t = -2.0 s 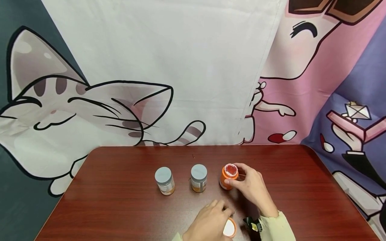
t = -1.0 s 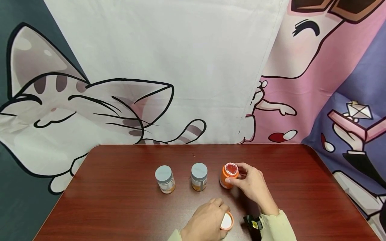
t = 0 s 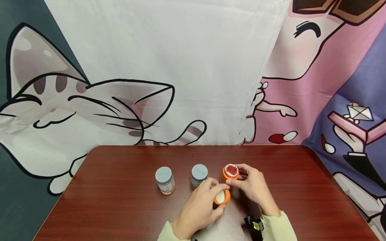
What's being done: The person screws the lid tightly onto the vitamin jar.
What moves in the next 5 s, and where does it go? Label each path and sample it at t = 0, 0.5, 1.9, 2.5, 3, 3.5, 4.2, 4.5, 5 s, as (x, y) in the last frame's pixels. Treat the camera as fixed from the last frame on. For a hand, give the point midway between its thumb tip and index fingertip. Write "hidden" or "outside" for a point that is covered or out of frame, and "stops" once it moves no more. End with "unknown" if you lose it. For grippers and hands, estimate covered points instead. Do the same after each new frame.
orange jar lid: (222, 196) (226, 184) (230, 169) stops
left hand: (227, 198) (231, 185) (233, 174) (235, 171) (234, 170) stops

